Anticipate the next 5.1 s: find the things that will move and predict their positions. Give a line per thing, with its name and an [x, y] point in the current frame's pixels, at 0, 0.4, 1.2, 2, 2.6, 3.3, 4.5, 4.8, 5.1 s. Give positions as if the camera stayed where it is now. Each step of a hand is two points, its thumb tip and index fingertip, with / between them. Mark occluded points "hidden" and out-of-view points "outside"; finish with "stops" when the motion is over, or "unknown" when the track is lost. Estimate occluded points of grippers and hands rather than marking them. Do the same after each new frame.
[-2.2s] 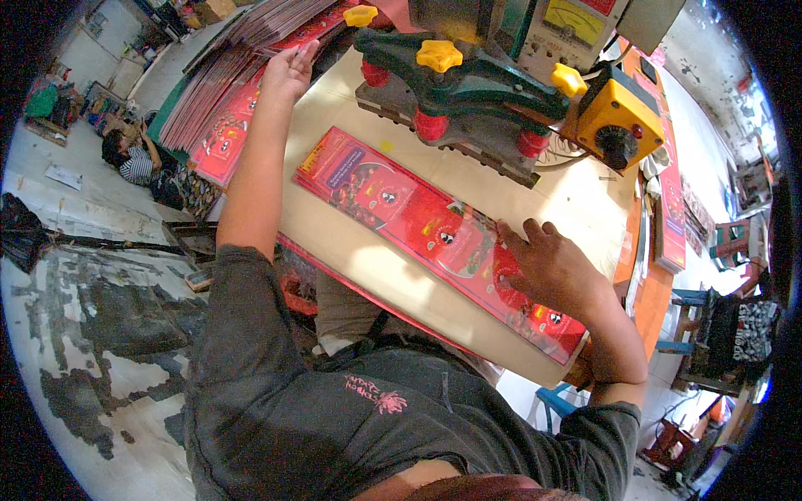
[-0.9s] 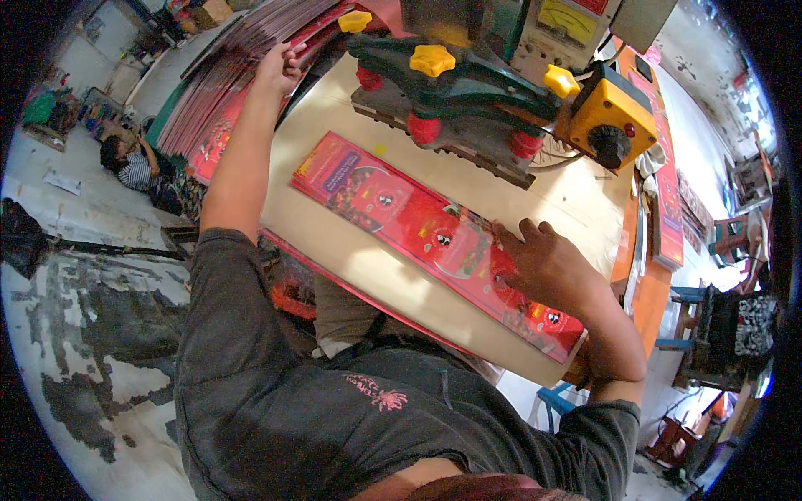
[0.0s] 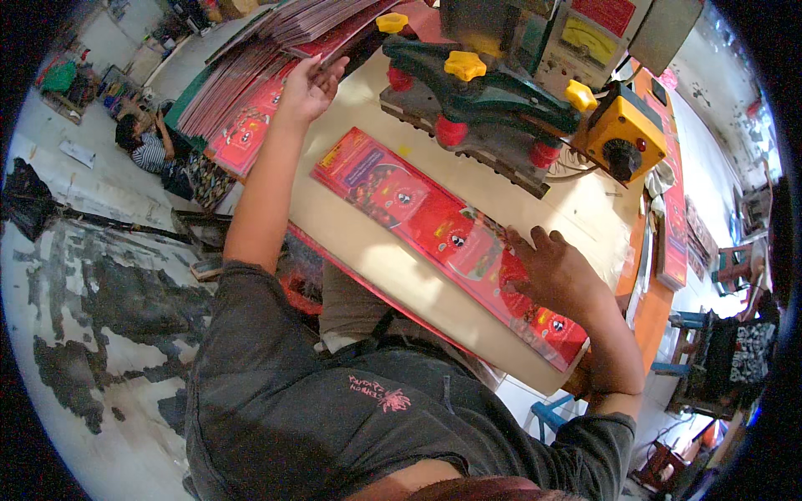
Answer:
long red printed card in clear plastic sleeve: [355, 28] [352, 27] [274, 125] [258, 160] [285, 208] [361, 259] [440, 383] [436, 385] [447, 342]
left hand: [316, 57]/[334, 55] [310, 58]/[323, 53] [193, 236]/[193, 221] [178, 274]/[171, 258] [190, 284]/[192, 261] [207, 234]/[213, 233] [404, 386]/[415, 383] [406, 391]/[416, 386] [420, 353]/[430, 342]
right hand: [514, 288]/[518, 229] [514, 289]/[517, 228] [515, 293]/[518, 229] [524, 284]/[520, 231] [510, 272]/[507, 226] [517, 238]/[498, 232] [462, 410]/[463, 394] [458, 413]/[458, 398] [469, 367]/[474, 356]

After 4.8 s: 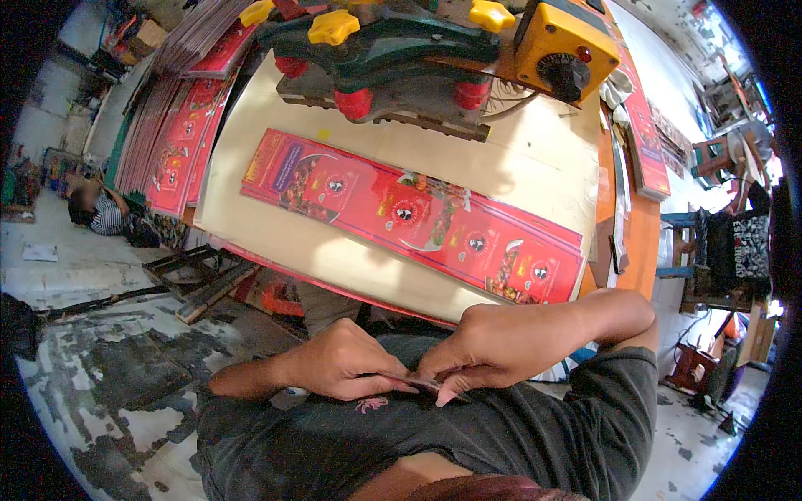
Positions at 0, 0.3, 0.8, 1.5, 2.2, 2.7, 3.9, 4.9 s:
long red printed card in clear plastic sleeve: [417, 382] [413, 337] [346, 284] [323, 268] [329, 245] [340, 250] [354, 256] [354, 256]
left hand: [396, 388]/[405, 380] [397, 348]/[404, 333] [353, 223]/[352, 197] [340, 198]/[349, 167] [337, 154]/[351, 132] [346, 161]/[356, 142] [364, 165]/[347, 166] [365, 163]/[356, 136]
right hand: [447, 408]/[447, 388] [444, 359]/[449, 343] [468, 221]/[484, 236] [473, 267]/[486, 246] [474, 267]/[485, 244] [470, 266]/[484, 246] stops

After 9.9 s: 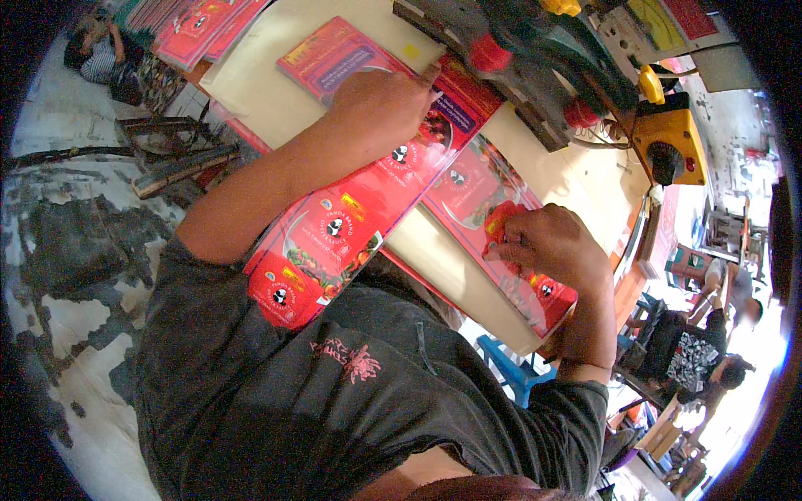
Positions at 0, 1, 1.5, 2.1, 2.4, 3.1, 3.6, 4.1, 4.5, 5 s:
long red printed card in clear plastic sleeve: [371, 189] [357, 180] [364, 211] [388, 235] [395, 239] [394, 255] [388, 275] [384, 255] [397, 249] [450, 261]
left hand: [432, 103]/[430, 75] [427, 100]/[434, 63] [421, 148]/[451, 100] [420, 168]/[454, 112] [420, 168]/[453, 112] [418, 187]/[448, 126] [424, 242]/[470, 190] [420, 231]/[468, 186] [439, 215]/[481, 170] [472, 231]/[535, 186]
right hand: [492, 254]/[520, 248] [490, 254]/[517, 243] [497, 264]/[514, 247] [563, 214]/[571, 200] [573, 217]/[573, 205] [576, 230]/[584, 227] [623, 216]/[630, 217] [601, 311]/[608, 302] [573, 321]/[594, 298] [561, 254]/[560, 216]

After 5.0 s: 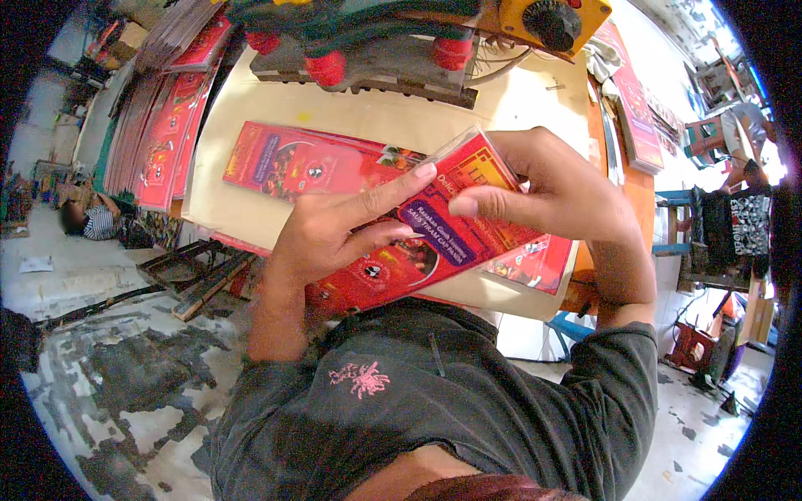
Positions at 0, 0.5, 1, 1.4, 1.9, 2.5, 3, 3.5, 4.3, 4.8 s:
long red printed card in clear plastic sleeve: [373, 271] [410, 223] [391, 145] [354, 119] [356, 127] [356, 133] [367, 130] [364, 132] [370, 155] [371, 168]
left hand: [402, 235]/[418, 168] [298, 252]/[295, 202] [203, 214]/[205, 202] [158, 201]/[169, 189] [174, 168]/[176, 160] [184, 172]/[177, 162] [184, 163]/[187, 154] [184, 169]/[191, 163] [178, 165]/[184, 156] [182, 159]/[194, 157]
right hand: [461, 214]/[460, 178] [632, 82]/[598, 65] [685, 59]/[655, 34] [655, 63]/[631, 45] [613, 122]/[604, 100] [599, 114]/[595, 99] [619, 103]/[602, 73] [602, 103]/[593, 74] [602, 147]/[601, 130] [588, 189]/[592, 169]

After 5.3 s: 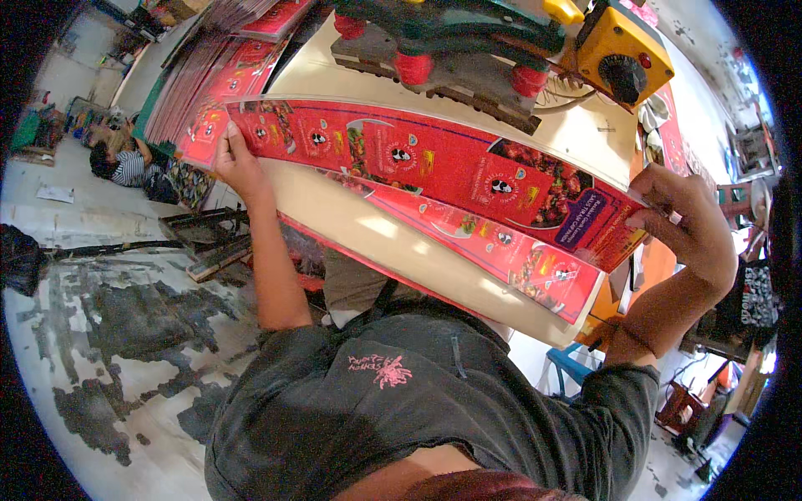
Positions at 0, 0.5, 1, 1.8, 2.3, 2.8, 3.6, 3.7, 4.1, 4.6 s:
long red printed card in clear plastic sleeve: [432, 165] [445, 171] [447, 166] [462, 153] [452, 150] [458, 154] [455, 166] [407, 178] [137, 197] [294, 182]
left hand: [233, 126]/[245, 125] [241, 121]/[252, 125] [245, 123]/[255, 125] [273, 117]/[269, 107] [254, 117]/[252, 113] [251, 118]/[237, 110] [373, 155]/[351, 136] [330, 161]/[304, 146] [167, 193]/[176, 199] [223, 177]/[224, 147]
right hand: [632, 224]/[641, 204] [642, 216]/[647, 200] [641, 212]/[646, 193] [679, 151]/[677, 127] [663, 176]/[662, 150] [668, 161]/[666, 160] [666, 183]/[664, 154] [663, 188]/[660, 153] [643, 218]/[637, 186] [635, 236]/[630, 210]

